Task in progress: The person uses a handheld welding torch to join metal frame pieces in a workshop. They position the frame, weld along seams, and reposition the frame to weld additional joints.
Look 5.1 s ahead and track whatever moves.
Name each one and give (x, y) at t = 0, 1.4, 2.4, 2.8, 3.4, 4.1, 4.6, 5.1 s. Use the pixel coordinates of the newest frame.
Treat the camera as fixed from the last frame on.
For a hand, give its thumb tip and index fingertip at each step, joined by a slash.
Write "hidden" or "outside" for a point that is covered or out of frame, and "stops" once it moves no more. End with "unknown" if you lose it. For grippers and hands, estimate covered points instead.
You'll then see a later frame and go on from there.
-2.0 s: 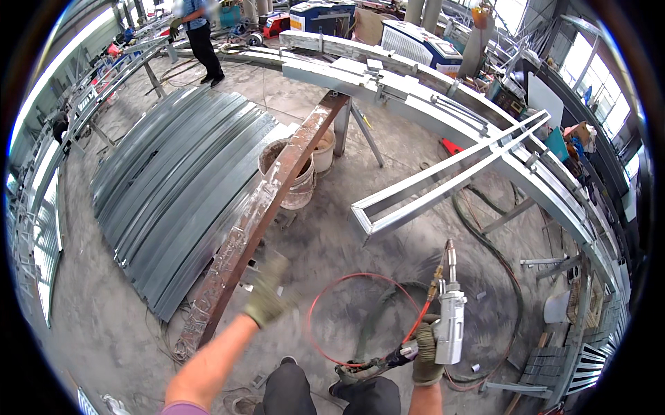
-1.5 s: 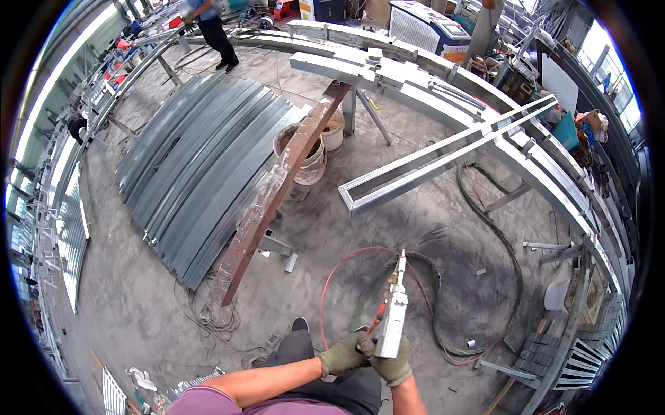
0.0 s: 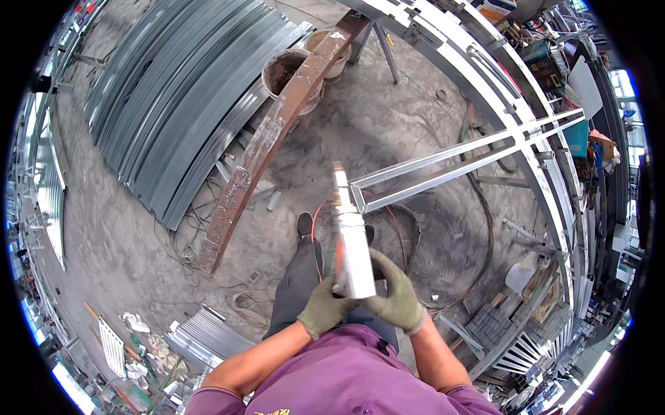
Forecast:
handheld welding torch: (353, 251) (377, 283) (375, 280) (375, 279) (372, 290) (376, 284) (341, 259) (297, 242)
long tapered metal frame: (478, 156) (478, 156) (478, 156) (478, 156) (478, 156) (478, 156) (478, 156) (460, 157)
left hand: (359, 297)/(352, 281) (347, 345)/(353, 326) (347, 341)/(352, 324) (346, 341)/(352, 326) (351, 348)/(350, 330) (349, 343)/(350, 322) (328, 316)/(323, 301) (302, 296)/(302, 282)
right hand: (361, 287)/(371, 252) (352, 296)/(358, 290) (349, 291)/(360, 282) (349, 290)/(359, 283) (347, 301)/(354, 295) (351, 294)/(356, 289) (399, 249)/(401, 244) (414, 189)/(412, 197)

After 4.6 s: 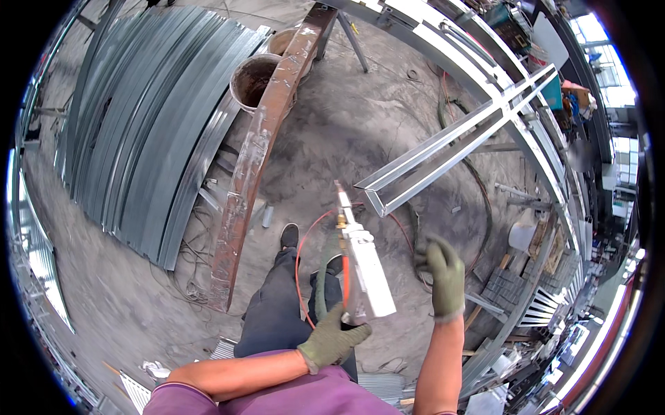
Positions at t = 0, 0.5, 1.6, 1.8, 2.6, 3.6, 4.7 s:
handheld welding torch: (366, 268) (303, 257) (302, 278) (304, 280) (287, 240) (340, 223) (304, 284)
long tapered metal frame: (468, 137) (461, 138) (466, 153) (459, 152) (460, 145) stops
metal-handled hammer: (468, 40) (468, 40) (468, 40) (468, 40) (468, 40) (453, 48) (469, 104)
left hand: (369, 328)/(358, 314) (336, 315)/(328, 299) (345, 318)/(339, 313) (349, 319)/(343, 313) (349, 287)/(347, 291) (383, 225)/(382, 226) (359, 265)/(360, 263)
right hand: (427, 245)/(424, 238) (420, 178)/(417, 186) (420, 196)/(408, 190) (416, 196)/(403, 188) (403, 234)/(400, 238) (460, 59)/(463, 45) (465, 120)/(464, 120)

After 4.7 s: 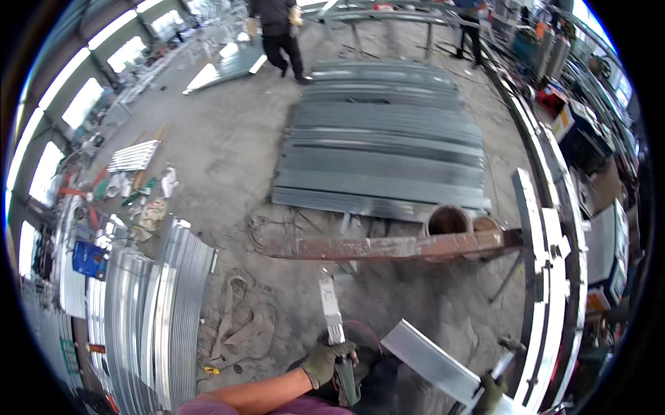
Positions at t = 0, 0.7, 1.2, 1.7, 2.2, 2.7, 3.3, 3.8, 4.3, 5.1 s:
handheld welding torch: (331, 306) (310, 296) (325, 273) (336, 228) (338, 224) (334, 221) (329, 224) stops
metal-handled hammer: (501, 365) (412, 349) (407, 352) (408, 358) (406, 364) (402, 356) (409, 348) (431, 339) stops
left hand: (350, 344)/(350, 345) (336, 338)/(336, 338) (343, 321)/(341, 320) (351, 266)/(339, 265) (348, 256)/(333, 256) (344, 265)/(332, 261) (400, 377)/(394, 359) (426, 364)/(425, 356) stops
right hand: (488, 370)/(487, 370) (416, 366)/(419, 367) (411, 365)/(409, 371) (408, 370)/(410, 374) (407, 380)/(405, 383) (404, 372)/(402, 376) (414, 365)/(416, 367) (430, 357)/(433, 355) (426, 356)/(430, 352) (421, 355)/(425, 354)

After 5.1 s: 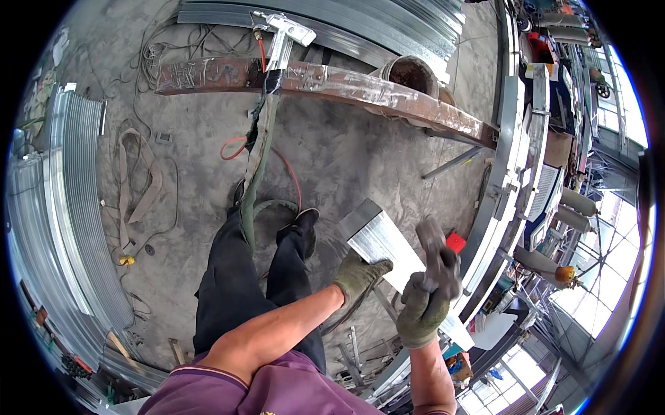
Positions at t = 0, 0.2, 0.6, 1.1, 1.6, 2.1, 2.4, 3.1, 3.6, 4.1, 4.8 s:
long tapered metal frame: (412, 274) (416, 288) (416, 282) (417, 278) (419, 278) (417, 280) (418, 278) (418, 278) (410, 281) (407, 283) (419, 285)
metal-handled hammer: (436, 268) (390, 264) (386, 260) (393, 260) (410, 275) (379, 262) (390, 256) (404, 244) (416, 278) (412, 272) (423, 253)
left hand: (389, 268)/(380, 251) (388, 267)/(381, 252) (388, 264)/(381, 242) (383, 258)/(384, 247) (386, 266)/(383, 249) (387, 256)/(388, 248) (389, 257)/(382, 239) (394, 261)/(384, 246) (390, 267)/(384, 259) (398, 274)/(374, 268) (408, 287)/(380, 280)
right hand: (410, 276)/(410, 271) (391, 273)/(397, 275) (392, 271)/(395, 275) (395, 278)/(397, 282) (388, 281)/(393, 279) (380, 280)/(386, 284) (387, 274)/(392, 277) (397, 257)/(405, 264) (398, 291)/(412, 289) (401, 294)/(417, 285) (413, 279)/(427, 271)

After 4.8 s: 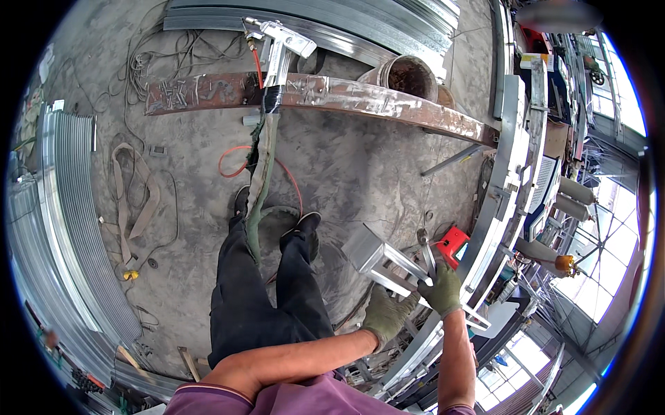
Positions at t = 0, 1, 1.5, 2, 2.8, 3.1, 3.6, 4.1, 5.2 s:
handheld welding torch: (282, 44) (282, 44) (282, 44) (282, 44) (282, 44) (282, 44) (282, 44) (282, 44) (253, 39)
long tapered metal frame: (424, 284) (412, 298) (415, 305) (421, 305) (430, 298) (430, 298) (430, 298) (430, 298) (417, 301)
metal-handled hammer: (428, 257) (415, 272) (403, 281) (389, 272) (372, 255) (461, 278) (493, 241) (493, 248) (493, 248)
left hand: (417, 295)/(389, 287) (317, 310)/(308, 302) (292, 282)/(284, 270) (319, 268)/(316, 261) (381, 218)/(372, 222) (432, 267)/(429, 250) (270, 223)/(260, 200) (242, 201)/(215, 167) (234, 84)/(222, 69)
right hand: (419, 283)/(433, 275) (408, 298)/(420, 289) (400, 306)/(413, 295) (374, 296)/(384, 289) (384, 321)/(382, 306) (425, 299)/(420, 290) (475, 257)/(482, 246) (456, 287)/(465, 288) (378, 303)/(375, 306)

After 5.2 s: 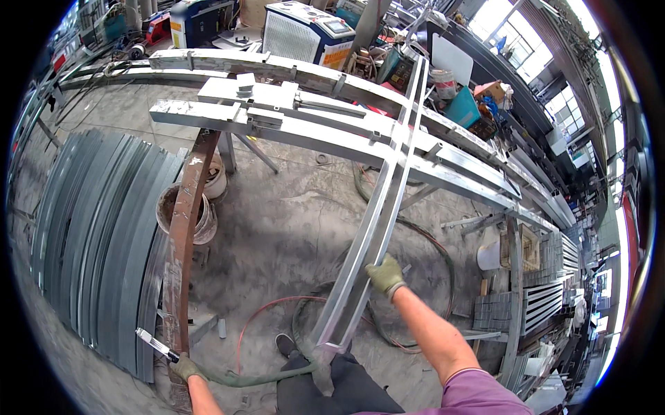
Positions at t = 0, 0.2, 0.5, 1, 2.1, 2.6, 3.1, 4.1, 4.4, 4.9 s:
handheld welding torch: (153, 341) (150, 343) (175, 323) (349, 324) (478, 398) (486, 385) (464, 376) (401, 383) (392, 380) (389, 375)
long tapered metal frame: (380, 207) (399, 205) (410, 211) (403, 244) (403, 244) (403, 244) (403, 244) (431, 247) stops
left hand: (184, 355)/(175, 359) (186, 358)/(176, 359) (219, 355)/(203, 350) (352, 375)/(336, 365) outside/(227, 414) outside (329, 334)/(348, 319) (426, 290)/(438, 273) stops
right hand: (366, 264)/(375, 261) (395, 262)/(401, 257) (411, 264)/(415, 258) (426, 294)/(430, 281) (466, 401)/(458, 395) (471, 385)/(469, 378) (439, 370)/(445, 366) (388, 367)/(395, 364) (380, 362)/(388, 360) (378, 358)/(387, 355)

